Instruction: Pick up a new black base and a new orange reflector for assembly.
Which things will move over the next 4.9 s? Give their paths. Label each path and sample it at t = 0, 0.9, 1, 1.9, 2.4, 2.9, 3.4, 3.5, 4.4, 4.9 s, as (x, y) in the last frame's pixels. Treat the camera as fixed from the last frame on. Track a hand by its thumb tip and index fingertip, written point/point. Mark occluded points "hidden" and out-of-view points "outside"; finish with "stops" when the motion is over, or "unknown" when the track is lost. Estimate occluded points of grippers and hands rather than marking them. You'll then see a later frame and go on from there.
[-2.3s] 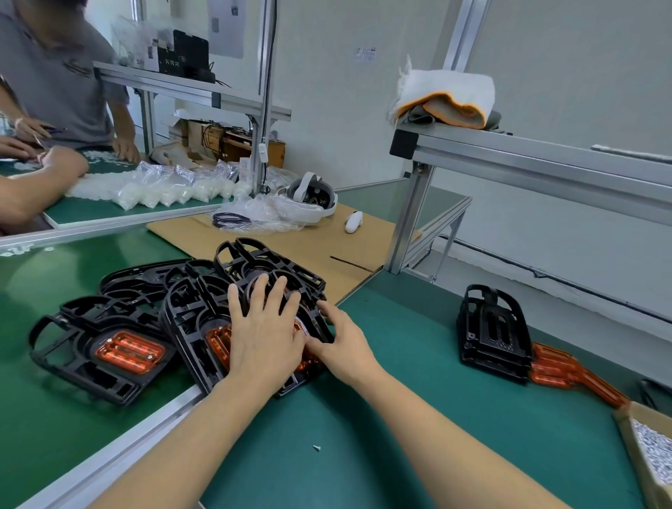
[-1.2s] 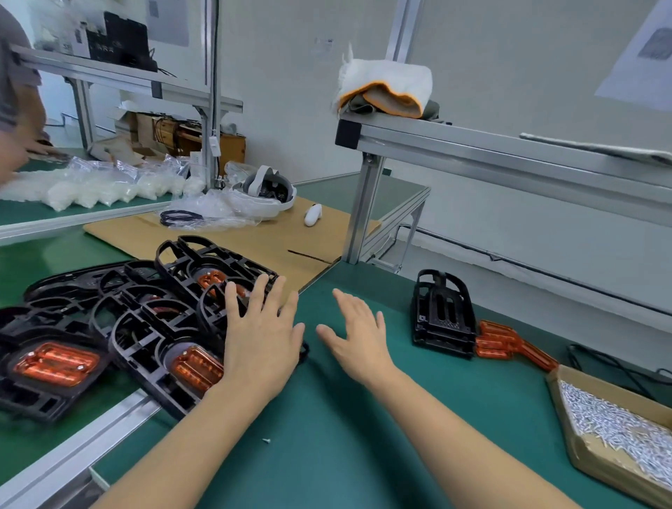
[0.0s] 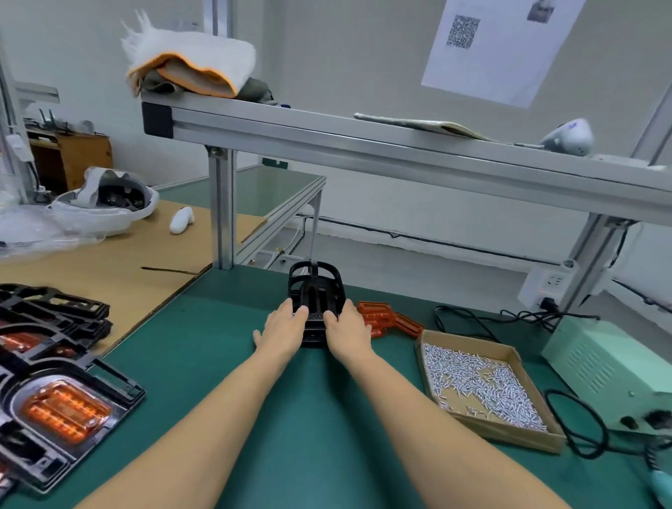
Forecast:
black plastic base: (316, 297) (411, 352) (440, 371) outside (422, 508) (426, 503) (418, 506) (417, 506) outside outside
orange reflector: hidden hidden hidden hidden hidden hidden (375, 377) (379, 388) (454, 380) (501, 455)
orange reflector: hidden hidden hidden hidden hidden hidden (363, 371) (365, 382) (414, 428) (414, 428)
orange reflector: hidden hidden hidden hidden hidden hidden (408, 345) (409, 354) (416, 368) (416, 368)
orange reflector: hidden hidden hidden hidden hidden hidden (368, 401) (371, 411) (440, 463) (440, 463)
left hand: (300, 307)/(294, 302) (373, 384)/(364, 350) (386, 403)/(395, 380) (401, 458)/(406, 450) (389, 426)/(388, 417) (393, 423)/(395, 414) (389, 424)/(390, 416) (389, 424)/(390, 416) (436, 429)/(429, 390) (465, 452)/(485, 448)
right hand: (331, 312)/(340, 311) (428, 361)/(430, 342) (453, 382)/(451, 363) outside/(439, 490) (362, 339)/(370, 308) (353, 320)/(365, 305) (356, 389)/(358, 366) (360, 401)/(359, 377) (471, 380)/(472, 373) (515, 450)/(530, 439)

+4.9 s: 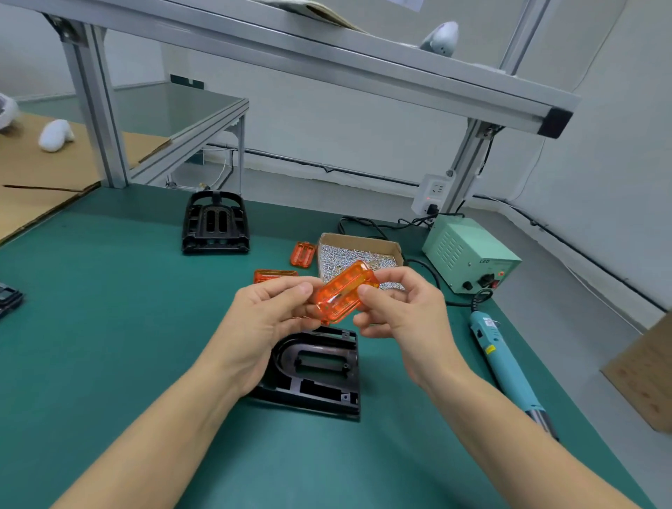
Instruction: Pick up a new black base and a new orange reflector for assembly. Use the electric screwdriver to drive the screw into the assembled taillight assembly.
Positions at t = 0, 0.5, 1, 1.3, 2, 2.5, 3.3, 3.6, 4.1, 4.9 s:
orange reflector: (343, 292) (350, 303) (320, 357) (317, 360) (319, 359) (327, 358) (328, 362) (327, 362) (334, 360) (334, 360)
teal electric screwdriver: (509, 369) (509, 369) (509, 369) (509, 369) (509, 369) (509, 369) (509, 369) (509, 369) (520, 378) (555, 296)
left hand: (313, 290)/(329, 286) (334, 324)/(338, 302) (279, 325)/(299, 316) (281, 335)/(306, 328) (312, 348)/(316, 326) (314, 344)/(317, 326) (319, 342)/(320, 327) (323, 343)/(320, 331) (350, 270)/(356, 272) (353, 281)/(356, 285)
right hand: (357, 290)/(368, 280) (355, 305)/(363, 297) (320, 344)/(311, 339) (318, 343)/(309, 338) (339, 363)/(335, 355) (339, 342)/(345, 353) (349, 345)/(349, 351) (392, 330)/(392, 319) (495, 375)/(511, 379) (509, 290)/(513, 276)

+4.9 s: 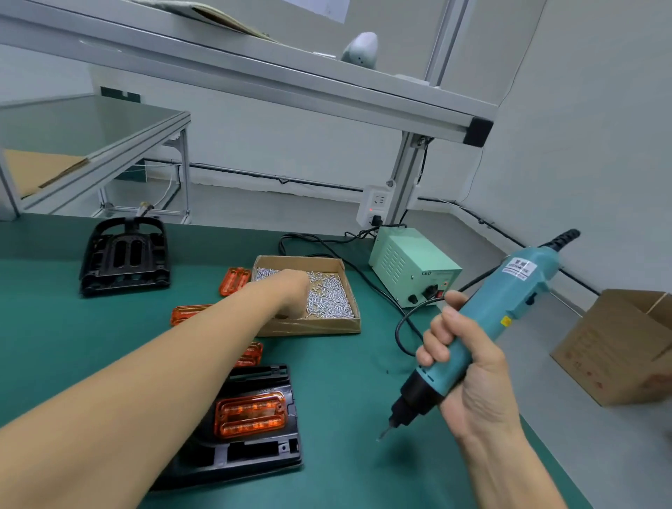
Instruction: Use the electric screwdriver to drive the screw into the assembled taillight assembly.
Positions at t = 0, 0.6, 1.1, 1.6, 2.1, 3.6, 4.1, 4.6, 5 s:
teal electric screwdriver: (478, 325) (463, 325) (471, 299) (435, 282) (432, 289) (416, 299) (339, 296) (304, 298) (202, 297)
small silver screw: hidden hidden (282, 317) (282, 339) (288, 344) (284, 346) (294, 393) (289, 403) (283, 403)
left hand: (291, 308)/(296, 311) (298, 295)/(300, 304) (270, 325)/(279, 319) (262, 358)/(267, 347) (258, 372)/(267, 353) (258, 378)/(269, 338) (281, 478)/(292, 406) (279, 462)/(295, 398) (278, 461)/(294, 400)
right hand: (439, 314)/(444, 297) (418, 318)/(427, 299) (435, 267)/(450, 263) (420, 229)/(433, 237) (410, 231)/(429, 241) (395, 247)/(410, 252) (319, 279)/(335, 268) (292, 286)/(307, 273) (227, 301)/(233, 278)

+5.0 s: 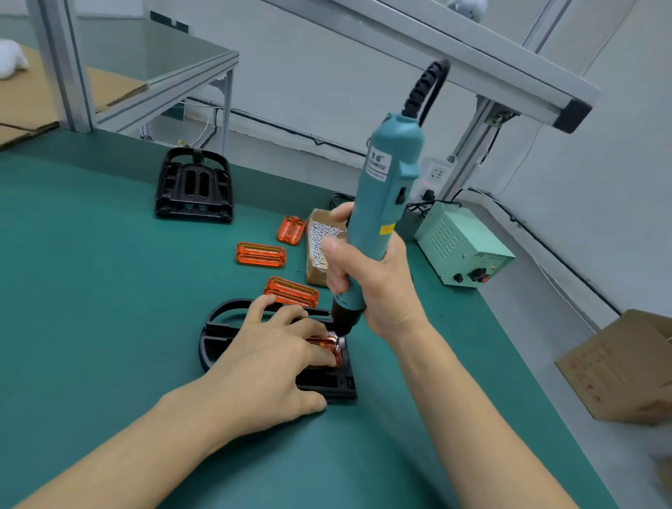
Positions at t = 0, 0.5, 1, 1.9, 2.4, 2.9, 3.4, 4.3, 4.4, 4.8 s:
teal electric screwdriver: (373, 218) (408, 228) (406, 235) (525, 263) (519, 275) (515, 275) (543, 269) (516, 254) (512, 254) (502, 254)
small silver screw: hidden hidden hidden hidden hidden hidden (316, 275) (321, 295) stops
left hand: (337, 392)/(352, 344) (339, 391)/(351, 345) (336, 392)/(351, 347) (355, 316)/(351, 310) (349, 260)/(351, 265) (349, 257)/(340, 264) (324, 280)/(338, 271) (325, 299)/(331, 290) (321, 301)/(331, 292) (313, 290)/(322, 271)
right hand: (321, 239)/(328, 219) (353, 238)/(372, 225) (344, 249)/(361, 227) (471, 237)/(491, 233) (470, 249)/(493, 248) (464, 249)/(487, 248) (503, 236)/(523, 235) (476, 218)/(496, 214) (474, 218)/(492, 214) (463, 221)/(479, 216)

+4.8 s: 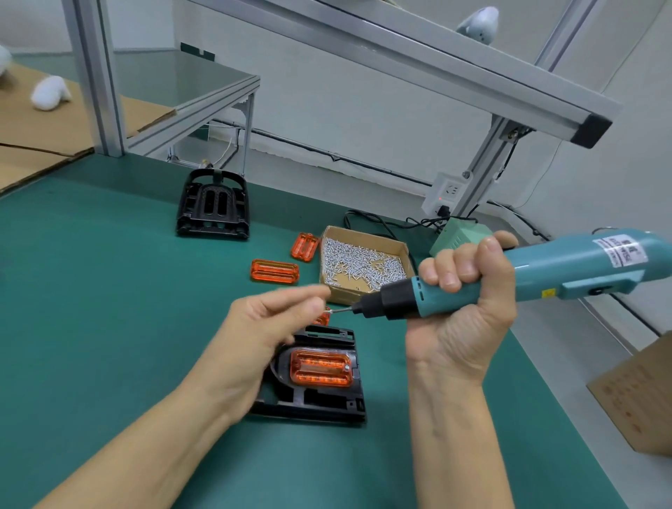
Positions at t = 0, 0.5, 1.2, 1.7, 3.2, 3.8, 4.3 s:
teal electric screwdriver: (514, 276) (404, 252) (333, 229) (371, 252) (524, 286) (482, 359) (484, 365)
small silver screw: (329, 312) (302, 362) (296, 359) (297, 361) stops
left hand: (322, 310)/(332, 290) (301, 417)/(311, 318) stops
right hand: (472, 242)/(489, 237) (348, 251)/(364, 237) (292, 244)/(302, 229) (326, 245)/(341, 234) (499, 255)/(507, 269) (451, 344)/(486, 344) (442, 337)/(486, 358)

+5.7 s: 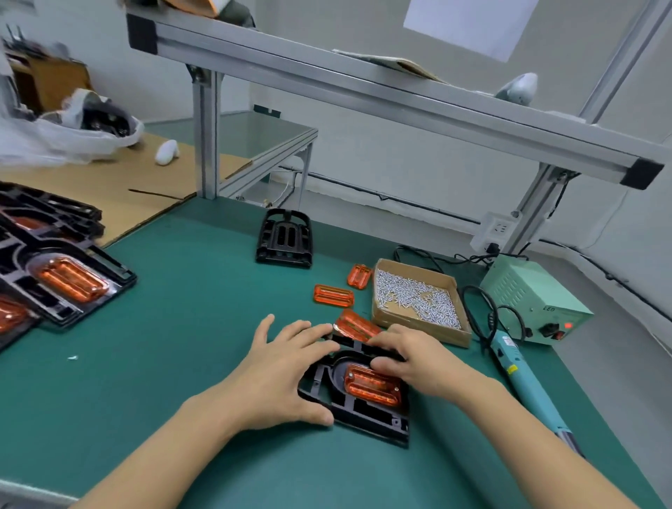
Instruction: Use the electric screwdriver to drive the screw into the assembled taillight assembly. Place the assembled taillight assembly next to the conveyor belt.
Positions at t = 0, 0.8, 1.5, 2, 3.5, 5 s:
black plastic base: (352, 386) (133, 269) outside outside outside hidden
orange reflector: (373, 385) (153, 279) outside outside outside hidden
left hand: (338, 415)/(345, 335) (152, 260)/(71, 222) outside outside (189, 229)/(186, 213) (273, 266)/(266, 236)
right hand: (368, 358)/(361, 339) (182, 257)/(182, 236) outside outside (204, 245)/(213, 222) (305, 268)/(308, 252)

